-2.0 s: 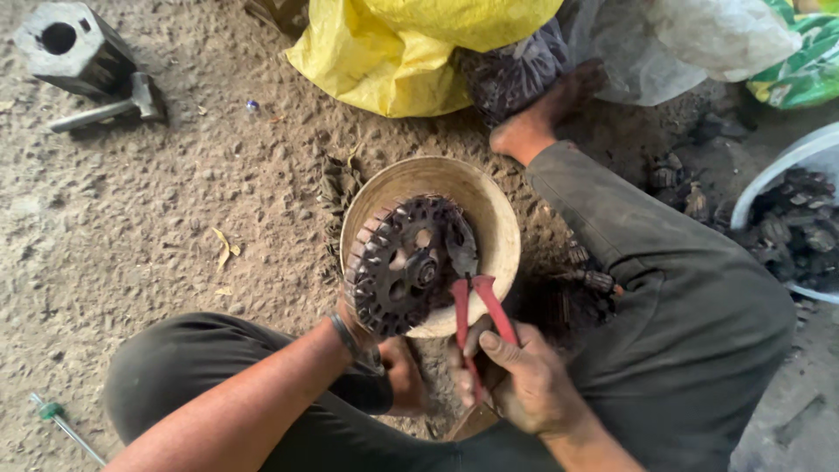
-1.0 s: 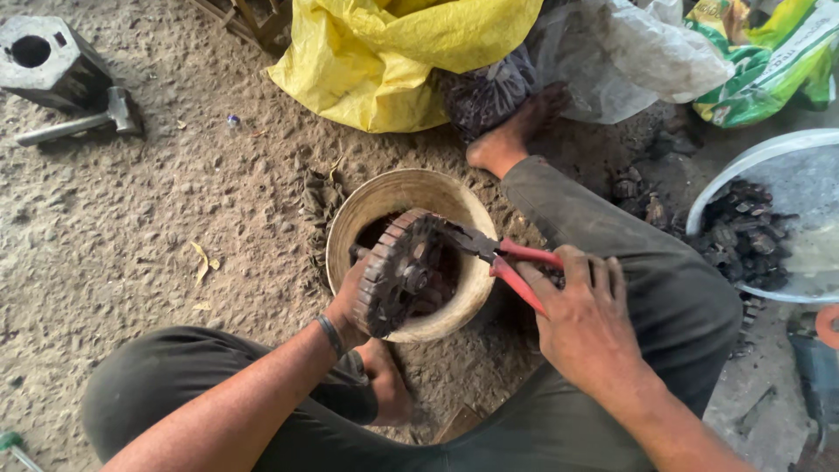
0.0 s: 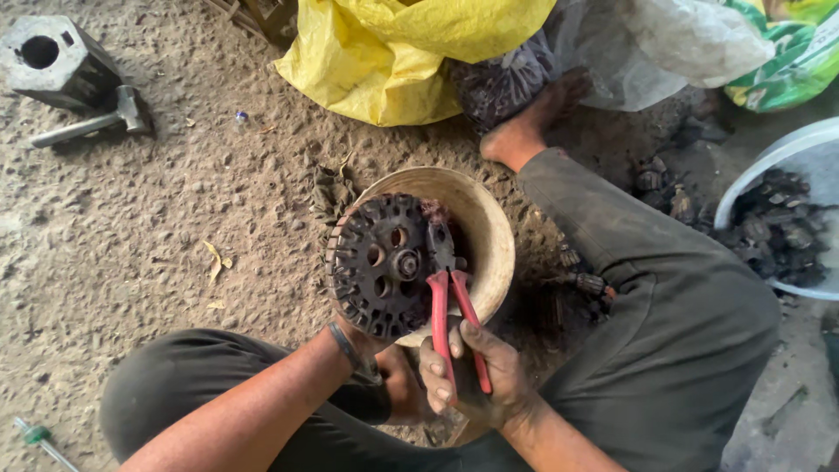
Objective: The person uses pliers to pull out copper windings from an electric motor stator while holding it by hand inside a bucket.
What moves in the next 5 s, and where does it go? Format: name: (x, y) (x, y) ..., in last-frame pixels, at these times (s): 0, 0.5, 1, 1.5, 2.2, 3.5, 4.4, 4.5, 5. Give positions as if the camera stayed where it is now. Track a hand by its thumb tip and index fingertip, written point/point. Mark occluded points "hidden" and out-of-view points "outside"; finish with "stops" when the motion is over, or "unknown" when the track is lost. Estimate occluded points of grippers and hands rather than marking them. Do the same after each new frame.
round slotted motor stator: (384, 265) (407, 277) (414, 276) (385, 270) (392, 264) (399, 280) (411, 288) stops
red-handled pliers: (448, 279) (522, 261) (499, 263) (455, 287) (492, 265) (505, 281) (492, 314) (496, 312) (500, 307)
left hand: (381, 253)/(419, 246) (392, 252)/(413, 252) (402, 250)/(422, 239) (387, 259)/(415, 255) (382, 255)/(406, 244) (387, 249)/(458, 263) (405, 264)/(450, 272) (407, 265)/(450, 273) (419, 275)/(452, 280)
right hand: (467, 322)/(454, 351) (553, 324)/(539, 270) (532, 320)/(535, 289) (488, 335)/(478, 366) (504, 305)/(514, 294) (534, 336)/(525, 285) (501, 363)/(505, 352) (508, 363)/(512, 343) (513, 362)/(512, 317)

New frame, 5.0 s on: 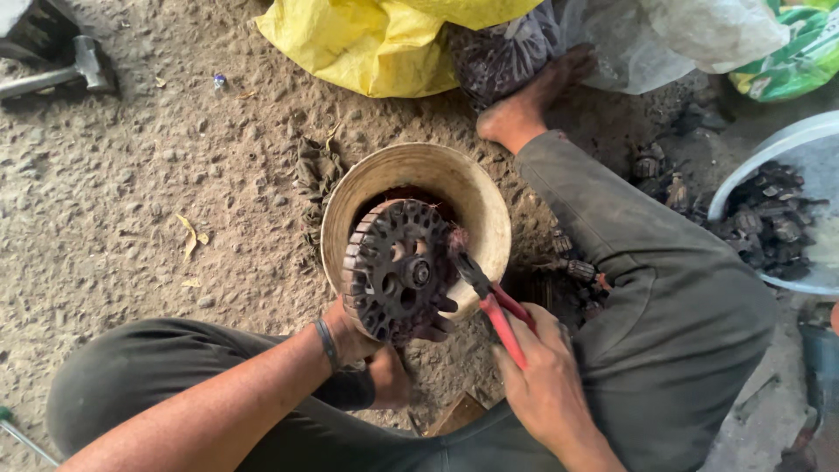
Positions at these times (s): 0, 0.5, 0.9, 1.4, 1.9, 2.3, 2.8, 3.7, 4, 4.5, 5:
round slotted motor stator: (399, 270) (402, 279) (400, 275) (393, 268) (389, 265) (401, 281) (408, 284) stops
red-handled pliers: (489, 295) (492, 288) (483, 290) (479, 319) (474, 314) (508, 257) (502, 266) stops
left hand: (405, 260)/(440, 265) (400, 261)/(441, 274) (406, 266)/(441, 282) (384, 253)/(428, 261) (386, 252)/(432, 260) (401, 271)/(442, 286) (410, 274)/(441, 291) (410, 273)/(445, 303) stops
right hand: (500, 351)/(501, 306) (496, 342)/(501, 298) (490, 339)/(494, 335) (488, 369)/(486, 393) (482, 381)/(464, 353) (522, 312)/(520, 266) (532, 318)/(520, 278) (526, 321)/(522, 281) stops

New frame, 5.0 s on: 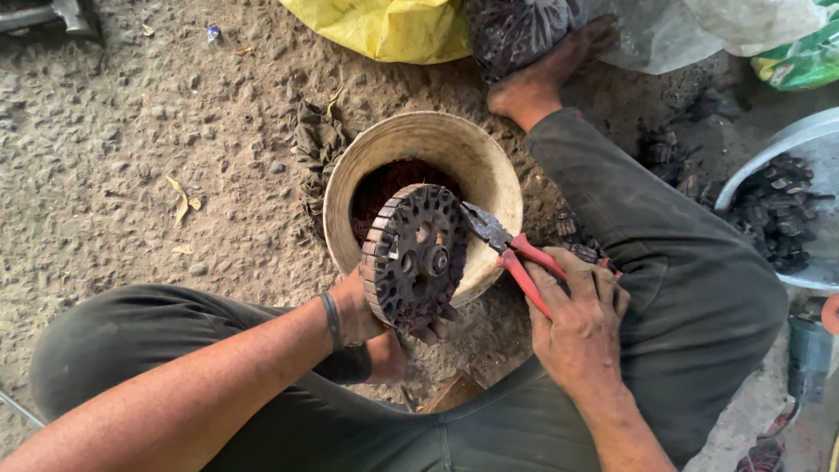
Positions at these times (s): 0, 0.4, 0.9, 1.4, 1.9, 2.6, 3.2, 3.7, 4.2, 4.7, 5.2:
red-handled pliers: (511, 249) (511, 252) (514, 253) (500, 266) (514, 254) (533, 237) (505, 254) (530, 241) (506, 254) stops
right hand: (532, 301)/(531, 266) (527, 304)/(525, 264) (533, 301)/(534, 268) (510, 313)/(508, 311) (521, 301)/(523, 267) (532, 286)/(530, 286) (514, 300)/(517, 281) (530, 287)/(528, 287) (516, 299)/(523, 291) (516, 293)/(522, 273) (519, 297)/(520, 275)

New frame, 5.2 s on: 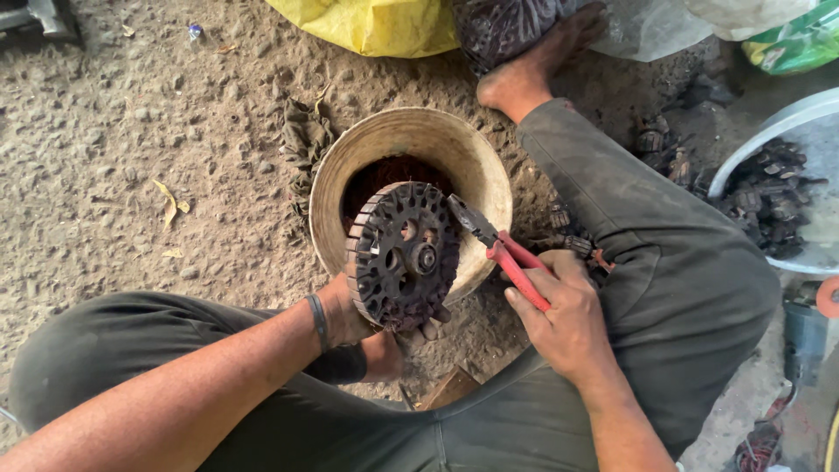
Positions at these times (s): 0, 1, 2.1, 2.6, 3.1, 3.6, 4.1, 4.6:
round slotted motor stator: (404, 254) (402, 257) (387, 237) (388, 237) (397, 229) (401, 230) (373, 231) (374, 235)
red-handled pliers: (498, 245) (496, 248) (494, 253) (491, 259) (485, 252) (482, 258) (496, 273) (478, 264)
left hand: (405, 245)/(442, 282) (405, 248)/(443, 276) (378, 226)/(429, 242) (380, 220)/(431, 243) (391, 228)/(413, 221) (395, 221)/(410, 209) (363, 221)/(404, 218) (362, 223)/(385, 209)
right hand: (511, 293)/(512, 270) (504, 292)/(510, 271) (501, 300)/(502, 280) (502, 301)/(497, 309) (506, 296)/(497, 312) (506, 299)/(491, 320) (504, 334)/(496, 355) (485, 315)/(491, 305)

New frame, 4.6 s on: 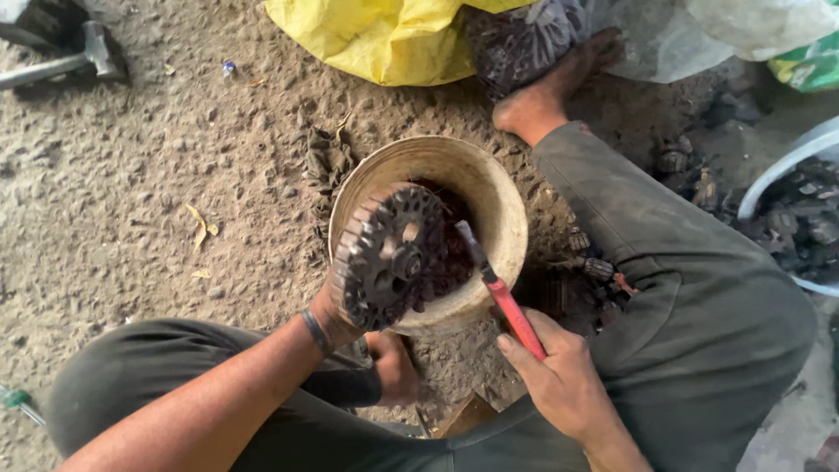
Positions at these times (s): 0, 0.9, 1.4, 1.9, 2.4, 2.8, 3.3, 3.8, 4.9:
round slotted motor stator: (392, 256) (386, 260) (388, 262) (381, 258) (390, 253) (418, 265) (399, 250) (404, 262) (389, 204)
red-handled pliers: (496, 286) (468, 304) (469, 297) (476, 305) (483, 291) (484, 294) (473, 297) (470, 295) (462, 273)
left hand: (381, 244)/(403, 230) (383, 249)/(411, 235) (377, 247)/(409, 245) (365, 247)/(382, 226) (377, 239)/(404, 233) (400, 243)/(407, 215) (375, 271)/(412, 240) (392, 253)/(420, 236) (360, 189)/(366, 188)
right hand: (502, 338)/(508, 327) (508, 364)/(501, 394) (474, 352)/(472, 358) (473, 354)/(474, 365) (490, 336)/(494, 308) (492, 342)/(499, 326) (518, 351)/(497, 376) (465, 332)/(474, 306) (463, 328)/(463, 321)

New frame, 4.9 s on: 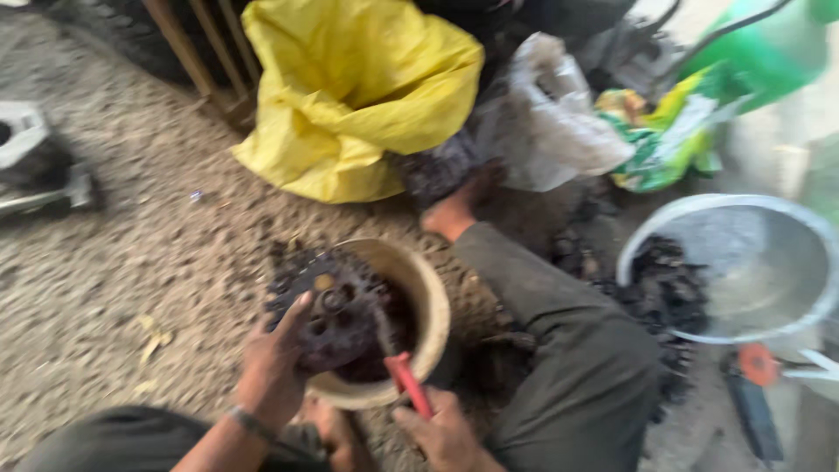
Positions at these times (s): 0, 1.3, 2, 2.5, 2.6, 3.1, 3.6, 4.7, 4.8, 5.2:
round slotted motor stator: (328, 308) (316, 300) (327, 299) (329, 300) (328, 303) (329, 306) (342, 308) (333, 309) (321, 288) (324, 295)
red-handled pliers: (396, 362) (430, 366) (448, 383) (467, 378) (477, 383) (490, 367) (432, 376) (429, 410) (445, 417) (420, 403)
left hand: (303, 298)/(308, 298) (302, 289)/(295, 280) (317, 295)/(309, 285) (319, 298)/(309, 287) (319, 299)/(309, 288) (322, 301)/(316, 293) (333, 307)/(324, 289) (309, 294)/(306, 290) (301, 285)/(295, 282) (295, 288)/(296, 285)
right hand: (401, 412)/(402, 408) (446, 406)/(445, 379) (474, 424)/(465, 388) (526, 412)/(496, 368) (542, 422)/(507, 373) (557, 404)/(528, 356) (450, 431)/(439, 404) (440, 466)/(442, 468) outside outside/(419, 444)

